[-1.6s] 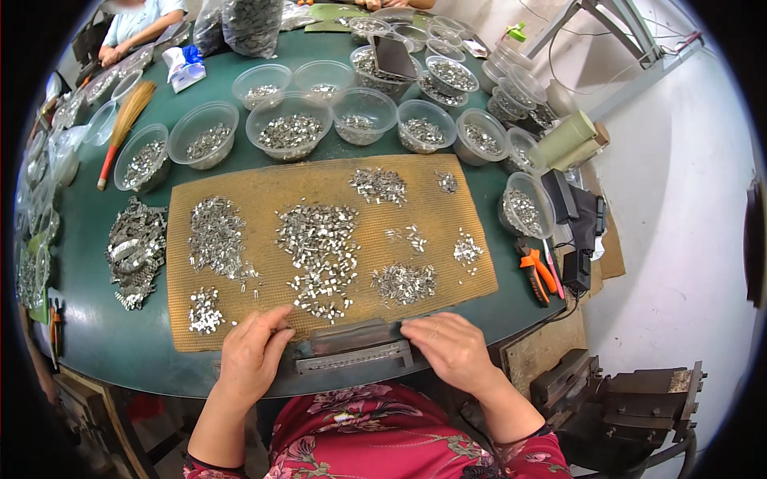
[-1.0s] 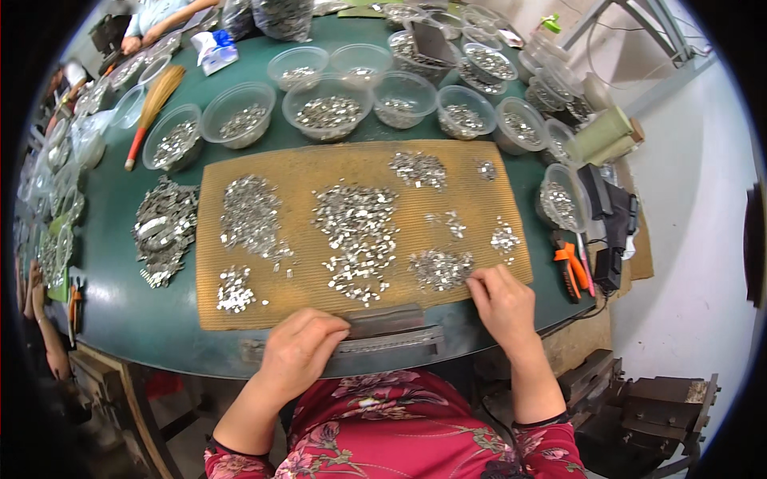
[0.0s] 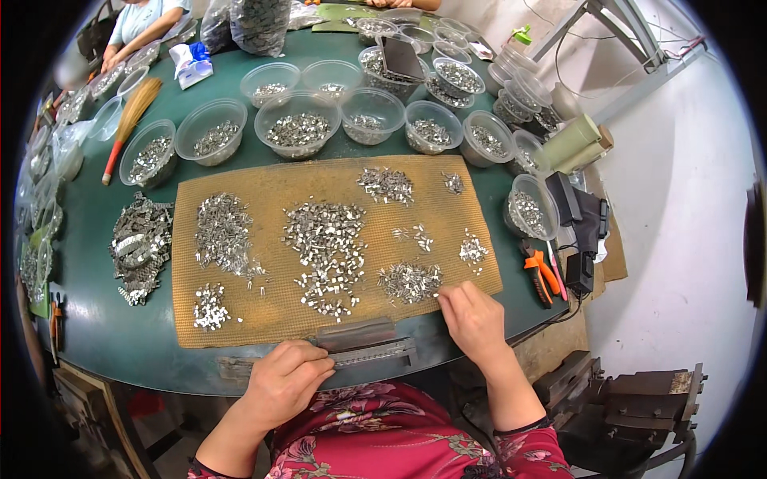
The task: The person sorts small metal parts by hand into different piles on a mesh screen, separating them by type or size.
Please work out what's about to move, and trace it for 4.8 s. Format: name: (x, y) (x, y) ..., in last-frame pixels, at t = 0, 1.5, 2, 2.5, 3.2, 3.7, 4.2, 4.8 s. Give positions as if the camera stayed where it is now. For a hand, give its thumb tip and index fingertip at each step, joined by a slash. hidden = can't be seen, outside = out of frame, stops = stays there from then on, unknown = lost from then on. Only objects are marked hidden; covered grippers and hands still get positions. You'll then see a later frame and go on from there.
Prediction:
small silver metal part: (439, 293) (447, 295) (447, 293) (425, 314) (388, 346) (386, 345) hidden hidden
small silver metal part: hidden (260, 292) (264, 317) (283, 330) (296, 348) (295, 335) (299, 346) (341, 361)
left hand: (328, 372)/(330, 365) (256, 299)/(253, 294) (258, 321)/(253, 321) (275, 336)/(276, 329) (294, 350)/(282, 345) (286, 342)/(288, 328) (292, 348)/(291, 341) (335, 366)/(335, 360)
right hand: (441, 298)/(445, 293) (449, 300)/(453, 293) (450, 297)/(453, 292) (433, 320)/(431, 311) (396, 354)/(395, 348) (397, 357)/(391, 347) (441, 305)/(441, 295) (443, 296)/(449, 292)

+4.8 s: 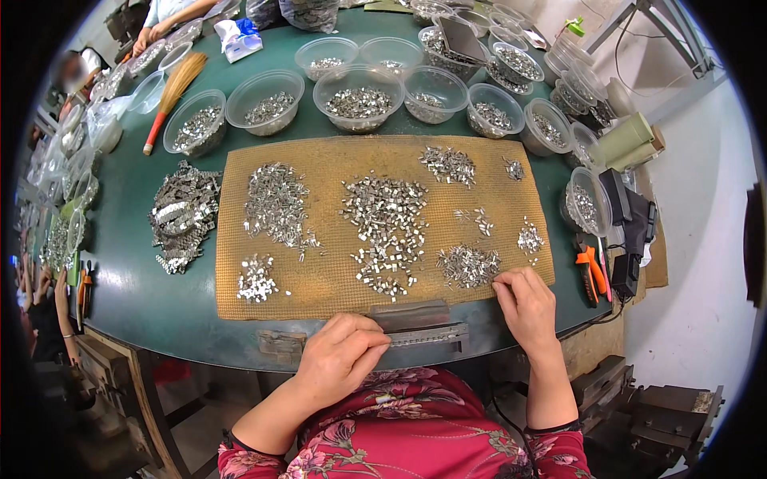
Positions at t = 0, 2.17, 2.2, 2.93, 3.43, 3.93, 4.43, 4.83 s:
small silver metal part: (494, 283) (435, 332) (434, 332) hidden hidden hidden hidden hidden
small silver metal part: hidden hidden hidden (491, 276) (514, 273) (474, 302) (434, 336) (431, 335)
small silver metal part: hidden hidden hidden hidden hidden hidden (319, 262) (338, 289)
left hand: (382, 347)/(384, 341) (383, 352)/(387, 340) (383, 352)/(387, 340) (381, 350)/(382, 338) (329, 291)/(328, 278) (319, 258)/(317, 252) (315, 266)/(311, 262) (329, 295)/(332, 286)
right hand: (496, 284)/(502, 281) (442, 343)/(439, 334) (442, 343)/(439, 335) (492, 279)/(502, 277) (514, 277)/(516, 275) (479, 308)/(482, 298) (439, 342)/(440, 334) (435, 341)/(437, 333)

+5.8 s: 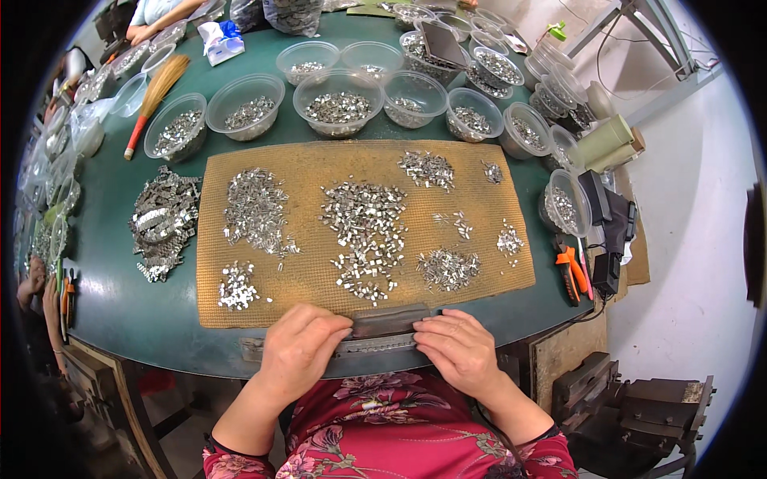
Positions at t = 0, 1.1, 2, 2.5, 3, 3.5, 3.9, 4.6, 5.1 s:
left hand: (343, 331)/(344, 324) (382, 356)/(385, 343) (290, 276)/(290, 262) (284, 275)/(280, 271) (288, 281)/(281, 276) (289, 267)/(288, 261) (312, 307)/(315, 300) (293, 277)/(292, 268) (299, 275)/(296, 266)
right hand: (420, 347)/(419, 335) (376, 292)/(366, 280) (352, 268)/(351, 263) (422, 336)/(421, 331) (416, 342)/(417, 336) (428, 347)/(421, 337) (366, 285)/(351, 273) (330, 273)/(324, 264) (321, 268)/(322, 259)

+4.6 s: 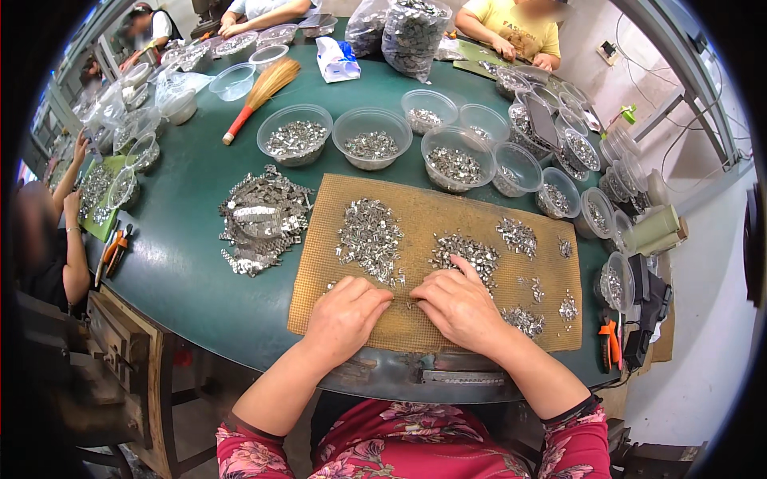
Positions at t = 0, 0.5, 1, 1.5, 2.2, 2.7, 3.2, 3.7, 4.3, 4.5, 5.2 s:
small silver metal part: hidden hidden hidden (396, 294) (397, 325) (423, 350) (441, 358) (470, 368) hidden hidden hidden
left hand: (386, 305)/(388, 297) (387, 304)/(388, 295) (389, 303)/(387, 297) (389, 301)/(392, 292) (391, 330)/(397, 315) (414, 355)/(419, 345) (434, 362)/(442, 352) (459, 373)/(471, 359) (383, 301)/(380, 292) (382, 296)/(381, 291) (383, 292)/(381, 289)
right hand: (418, 308)/(415, 300) (408, 302)/(413, 294) (414, 288)/(418, 283) (416, 294)/(418, 287) (480, 361)/(486, 355) (475, 381)/(481, 376) (474, 382)/(478, 379) (467, 373)/(471, 365) (473, 381)/(475, 374) stops

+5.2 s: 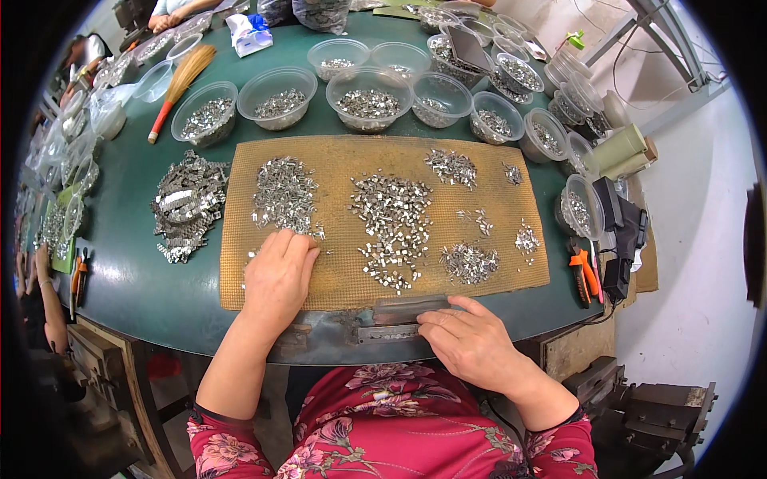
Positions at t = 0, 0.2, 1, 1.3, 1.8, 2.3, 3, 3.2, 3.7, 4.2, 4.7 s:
small silver metal part: (318, 245) (312, 246) (313, 245) (315, 247) (314, 248) (313, 246) (318, 250) (317, 252) (312, 252) (331, 275) (405, 333)
left hand: (312, 251)/(308, 248) (307, 250)/(303, 246) (304, 251)/(305, 243) (308, 254)/(307, 247) (310, 255)/(310, 241) (306, 255)/(306, 240) (310, 257)/(309, 250) (312, 260)/(310, 252) (306, 257)/(306, 251) (324, 279)/(324, 272) (395, 338)/(399, 329)
right hand: (429, 338)/(425, 332) (430, 338)/(425, 329) (430, 337)/(427, 329) (431, 338)/(429, 332) (435, 341)/(433, 331) (436, 342)/(431, 329) (342, 257)/(349, 246) (341, 254)/(351, 247) (398, 286)/(400, 278) (424, 337)/(420, 329) (431, 343)/(417, 325)

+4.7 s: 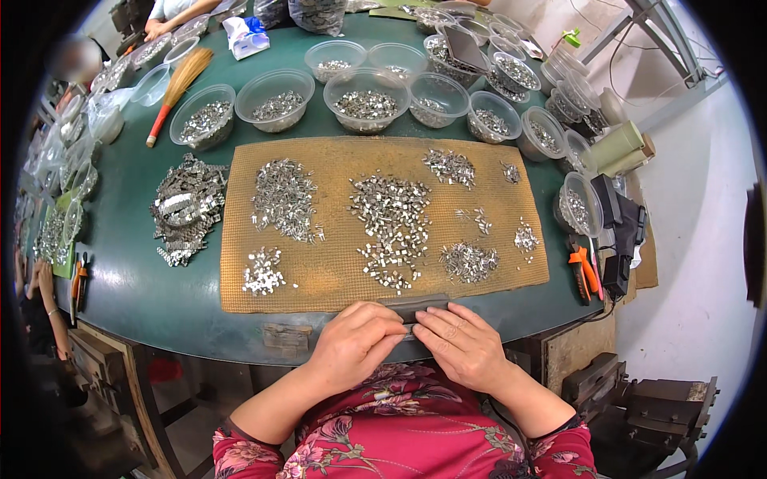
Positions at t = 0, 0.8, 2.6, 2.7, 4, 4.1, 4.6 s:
left hand: (395, 338)/(400, 329) (407, 343)/(411, 331) (318, 243)/(319, 233) (317, 243)/(319, 234) (391, 342)/(400, 321) (386, 341)/(409, 324) (371, 353)/(379, 327)
right hand: (431, 343)/(417, 325) (409, 311)/(399, 295) (417, 335)/(416, 329) (415, 335)/(415, 329) (425, 339)/(419, 324) (447, 336)/(442, 313) (454, 352)/(457, 305)

